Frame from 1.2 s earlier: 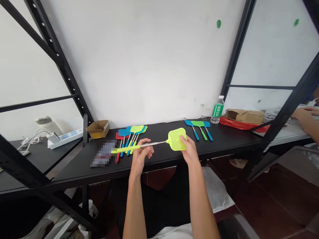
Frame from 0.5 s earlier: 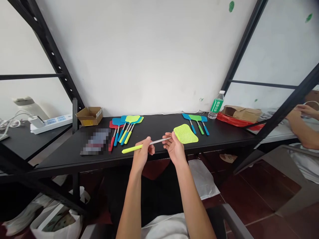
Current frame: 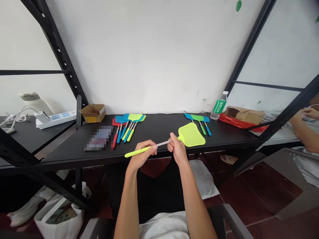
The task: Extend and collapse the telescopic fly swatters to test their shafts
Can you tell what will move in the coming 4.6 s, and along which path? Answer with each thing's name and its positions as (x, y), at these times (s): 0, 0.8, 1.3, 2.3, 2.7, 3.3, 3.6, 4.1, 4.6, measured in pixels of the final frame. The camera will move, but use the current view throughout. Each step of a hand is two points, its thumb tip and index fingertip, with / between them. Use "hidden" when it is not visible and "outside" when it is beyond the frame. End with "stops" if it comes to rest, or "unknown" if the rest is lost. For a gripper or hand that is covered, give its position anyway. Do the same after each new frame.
left hand: (157, 145)/(156, 153) (152, 140)/(152, 149) (153, 141)/(154, 139) (153, 140)/(155, 141) (153, 142)/(155, 138) (153, 140)/(155, 136) (155, 141)/(157, 140) (156, 140)/(157, 139) (156, 140)/(154, 138)
right hand: (170, 133)/(175, 146) (173, 133)/(171, 143) (172, 133)/(171, 144) (173, 132)/(170, 144) (170, 134)/(170, 148) (168, 135)/(168, 148) (166, 135)/(166, 149) stops

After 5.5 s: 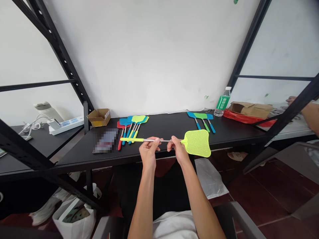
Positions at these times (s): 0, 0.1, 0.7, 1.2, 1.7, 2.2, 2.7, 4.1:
right hand: (172, 135)/(169, 148) (173, 134)/(170, 148) (168, 137)/(169, 153) (169, 136)/(167, 149) (166, 138)/(163, 151) (167, 141)/(159, 149) (171, 136)/(162, 148) (171, 136)/(164, 148)

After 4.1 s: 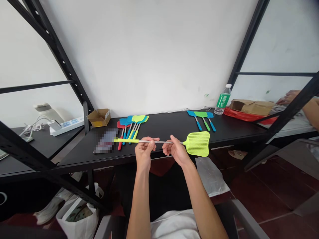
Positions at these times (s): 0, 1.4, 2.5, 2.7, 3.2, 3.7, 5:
left hand: (154, 140)/(153, 140) (153, 140)/(153, 140) (152, 139)/(153, 139) (152, 140)/(152, 140) (147, 139)/(148, 141) stops

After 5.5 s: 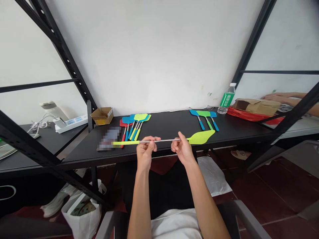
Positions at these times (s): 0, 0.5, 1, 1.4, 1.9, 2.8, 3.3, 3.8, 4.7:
left hand: (154, 141)/(155, 140) (151, 138)/(152, 139) (150, 137)/(150, 139) (148, 136)/(150, 138) (148, 136)/(149, 138) (153, 139)/(154, 139) (158, 141)/(158, 143) (155, 138)/(156, 141) (151, 137)/(154, 142)
right hand: (178, 132)/(178, 146) (176, 134)/(173, 145) (176, 134)/(171, 146) (176, 135)/(170, 146) (175, 136)/(168, 147) (176, 133)/(174, 150) (172, 137)/(173, 152) (172, 138)/(168, 151) (171, 140)/(166, 152)

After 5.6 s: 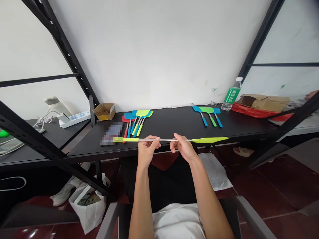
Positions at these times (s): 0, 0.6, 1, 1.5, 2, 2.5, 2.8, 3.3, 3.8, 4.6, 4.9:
left hand: (160, 137)/(160, 141) (157, 135)/(158, 143) (163, 143)/(163, 139) (159, 138)/(161, 139) (156, 136)/(160, 141) (149, 139)/(151, 135) (152, 142)/(153, 137) (149, 137)/(149, 134) (148, 138)/(149, 134) (145, 135)/(147, 135) (149, 139)/(147, 129)
right hand: (174, 133)/(172, 148) (175, 135)/(170, 146) (178, 130)/(176, 147) (177, 132)/(174, 147) (177, 134)/(172, 145) (181, 131)/(177, 145) (183, 129)/(184, 145) (182, 131)/(180, 144) (182, 131)/(181, 143) (182, 130)/(180, 142) (182, 130)/(183, 141)

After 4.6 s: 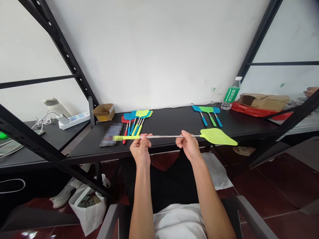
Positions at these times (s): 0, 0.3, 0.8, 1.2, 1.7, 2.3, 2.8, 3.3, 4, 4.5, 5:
left hand: (145, 136)/(147, 135) (149, 140)/(147, 129) (149, 136)/(150, 134) (147, 137)/(148, 133) (146, 136)/(145, 134) (148, 138)/(147, 130) (146, 135)/(146, 133) (149, 139)/(150, 134) (147, 136)/(149, 136) (154, 141)/(154, 134) (148, 136)/(148, 134)
right hand: (182, 130)/(180, 143) (182, 130)/(183, 141) (182, 130)/(182, 141) (182, 130)/(181, 142) (182, 130)/(180, 143) (184, 130)/(185, 139) (184, 130)/(182, 142) (184, 130)/(183, 143) (182, 131)/(179, 144) (186, 130)/(186, 144) (183, 131)/(179, 143)

